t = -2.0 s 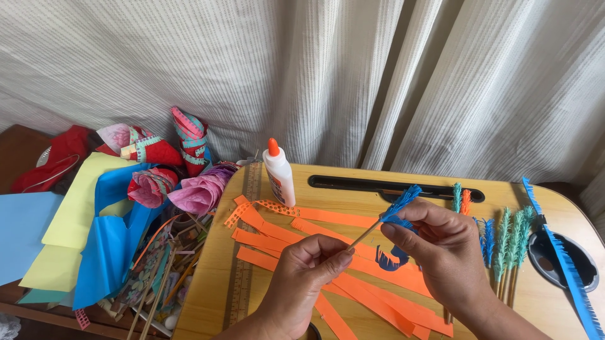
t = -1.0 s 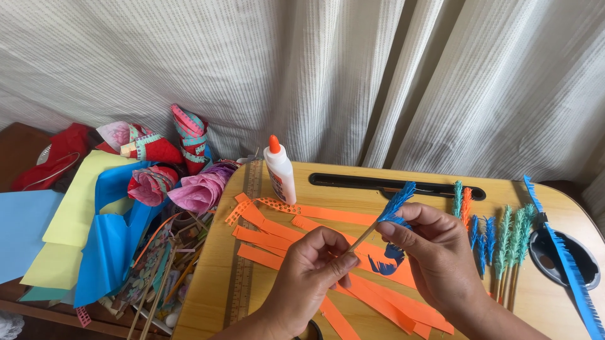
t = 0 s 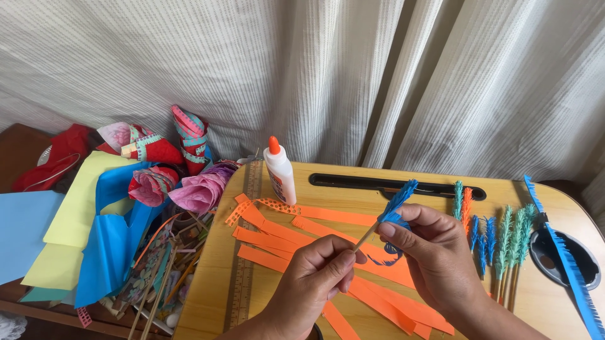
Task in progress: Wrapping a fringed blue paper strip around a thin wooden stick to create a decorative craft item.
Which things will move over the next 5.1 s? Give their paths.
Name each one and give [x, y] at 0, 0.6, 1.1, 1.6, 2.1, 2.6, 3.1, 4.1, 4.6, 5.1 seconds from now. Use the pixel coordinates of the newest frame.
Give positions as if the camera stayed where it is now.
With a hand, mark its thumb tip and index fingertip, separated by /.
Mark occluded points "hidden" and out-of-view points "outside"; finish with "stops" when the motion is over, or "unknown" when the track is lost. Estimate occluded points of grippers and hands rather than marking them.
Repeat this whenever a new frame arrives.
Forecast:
fringed blue paper strip: [393, 213] [391, 210] [392, 209] [392, 209] [392, 211] [388, 206] [383, 215] [388, 208] [392, 200] [391, 201]
left hand: [352, 255]/[362, 265] [349, 250]/[361, 261] [351, 250]/[364, 264] [353, 255]/[356, 260] [356, 258]/[354, 255] [349, 251]/[356, 254] [348, 250]/[354, 252] [356, 257]/[350, 264] [360, 259]/[374, 269] [356, 257]/[365, 263]
right hand: [388, 233]/[394, 218] [383, 234]/[385, 220] [384, 232]/[385, 222] [383, 236]/[387, 221] [383, 238]/[387, 223] [387, 232]/[382, 214] [395, 246]/[373, 212] [379, 229]/[384, 226] [387, 221]/[387, 215] [386, 224]/[389, 212]

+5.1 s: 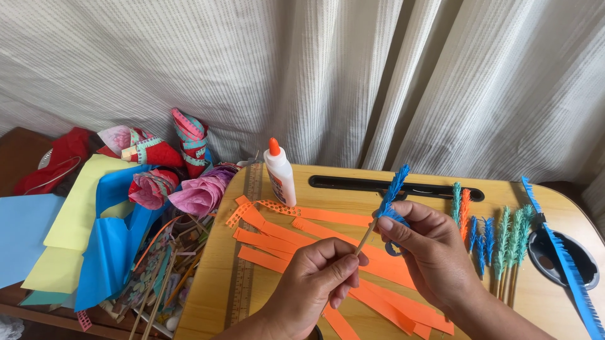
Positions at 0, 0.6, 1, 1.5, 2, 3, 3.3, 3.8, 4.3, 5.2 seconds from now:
thin wooden stick: [362, 244] [360, 245] [359, 243] [358, 246] [369, 241] [367, 240] [378, 238] [372, 236] stops
fringed blue paper strip: [389, 202] [390, 203] [390, 202] [389, 205] [392, 195] [394, 197] [402, 188] [400, 184] [390, 184] [390, 186]
left hand: [355, 258]/[364, 264] [355, 257]/[358, 260] [356, 258]/[351, 261] [358, 261]/[349, 263] [364, 266]/[369, 270] [359, 263]/[360, 264] [363, 270]/[379, 276] [361, 264]/[367, 269] [358, 261]/[361, 267] [362, 268]/[365, 272]
right hand: [385, 226]/[388, 213] [381, 227]/[385, 218] [379, 229]/[381, 222] [379, 232]/[381, 223] [387, 221]/[385, 220] [386, 223]/[385, 221] [397, 215]/[394, 211] [391, 216]/[388, 214] [382, 217]/[380, 211] [385, 217]/[379, 211]

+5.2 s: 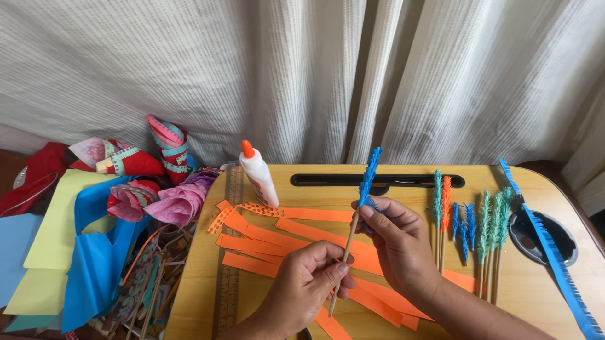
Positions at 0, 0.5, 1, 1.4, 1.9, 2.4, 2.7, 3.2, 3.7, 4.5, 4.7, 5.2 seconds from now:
thin wooden stick: [353, 231] [356, 227] [352, 229] [355, 231] [356, 228] [358, 229] [357, 227] [356, 226] [359, 227] [359, 221] stops
fringed blue paper strip: [369, 179] [374, 178] [377, 179] [385, 181] [382, 178] stops
right hand: [366, 211]/[360, 206] [369, 212]/[363, 204] [370, 218]/[364, 204] [372, 217]/[371, 211] [372, 215]/[369, 206] [375, 213]/[372, 201] [376, 213]/[365, 201] [371, 215]/[369, 207] [375, 212]/[373, 200] [372, 216]/[371, 207] [367, 222]/[369, 210] [369, 213]/[369, 213]

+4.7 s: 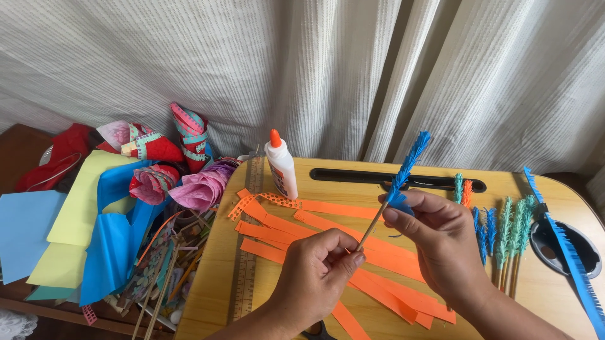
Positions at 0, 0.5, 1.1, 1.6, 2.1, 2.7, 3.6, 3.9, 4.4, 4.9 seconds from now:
thin wooden stick: [379, 214] [380, 218] [378, 214] [378, 216] [376, 217] [380, 218] [381, 216] [377, 208] [376, 208] [392, 219]
fringed blue paper strip: [406, 170] [407, 171] [403, 168] [403, 167] [397, 169] [399, 166] [404, 167] [394, 164] [395, 162] [416, 175]
left hand: [360, 254]/[360, 259] [367, 258]/[370, 253] [367, 252]/[362, 262] [368, 256]/[364, 261] [371, 261]/[353, 266] [372, 261]/[367, 272] [371, 259]/[367, 265] [365, 253]/[364, 265] [365, 252]/[361, 267] [373, 267]/[368, 279]
right hand: [388, 218]/[391, 206] [390, 209]/[390, 209] [389, 210]/[386, 202] [389, 210]/[387, 207] [385, 213]/[381, 208] [391, 208]/[387, 213] [390, 210]/[381, 205] [379, 224]/[378, 207] [398, 211]/[379, 219] [401, 217]/[389, 214]

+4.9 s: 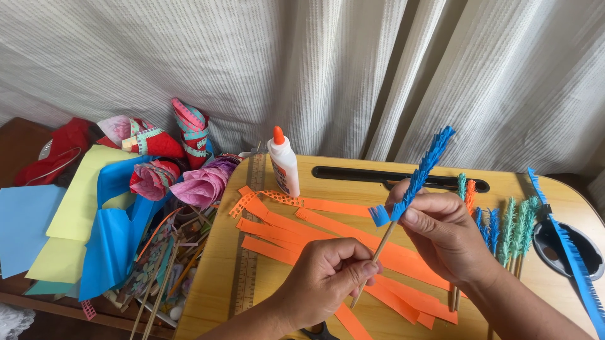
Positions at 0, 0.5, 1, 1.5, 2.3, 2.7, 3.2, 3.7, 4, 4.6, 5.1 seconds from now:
thin wooden stick: [396, 218] [399, 220] [396, 221] [389, 222] [392, 216] [401, 215] [398, 218] [391, 211] [396, 213] [387, 229] [368, 244]
fringed blue paper strip: [421, 174] [427, 177] [426, 178] [421, 179] [420, 167] [429, 174] [430, 176] [423, 170] [421, 169] [413, 183] [391, 202]
left hand: [376, 265]/[371, 278] [377, 264]/[369, 278] [371, 257]/[368, 266] [368, 254]/[361, 261] [371, 260]/[368, 264] [375, 263]/[375, 272] [371, 257]/[365, 265] [366, 250]/[362, 260] [372, 263]/[367, 272] [358, 246]/[372, 242] [359, 246]/[356, 239]
right hand: [405, 216]/[393, 213] [403, 222]/[403, 210] [397, 222]/[400, 211] [394, 223]/[394, 218] [396, 216]/[393, 208] [403, 222]/[404, 217] [398, 223]/[402, 215] [402, 215]/[392, 211] [408, 211]/[399, 209] [398, 222]/[388, 215] [375, 241]/[371, 239]

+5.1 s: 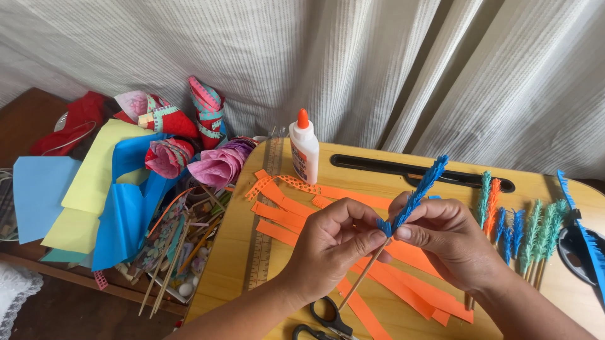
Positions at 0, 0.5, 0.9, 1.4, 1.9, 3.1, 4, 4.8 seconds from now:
thin wooden stick: [390, 235] [389, 235] [388, 235] [382, 232] [385, 233] [399, 216] [392, 217] [394, 219]
fringed blue paper strip: [419, 194] [417, 194] [415, 195] [410, 189] [415, 193] [427, 172] [418, 171] [424, 175]
left hand: [382, 236]/[378, 229] [381, 235]/[371, 231] [382, 235]/[370, 234] [379, 229]/[364, 225] [379, 232]/[369, 218] [391, 245]/[389, 243] [386, 238]/[383, 241] [388, 242]/[382, 245]
right hand: [398, 233]/[394, 230] [395, 235]/[393, 230] [395, 236]/[393, 231] [392, 231]/[395, 224] [398, 238]/[397, 224] [407, 216]/[406, 207] [391, 228]/[399, 214] [398, 225]/[405, 214]

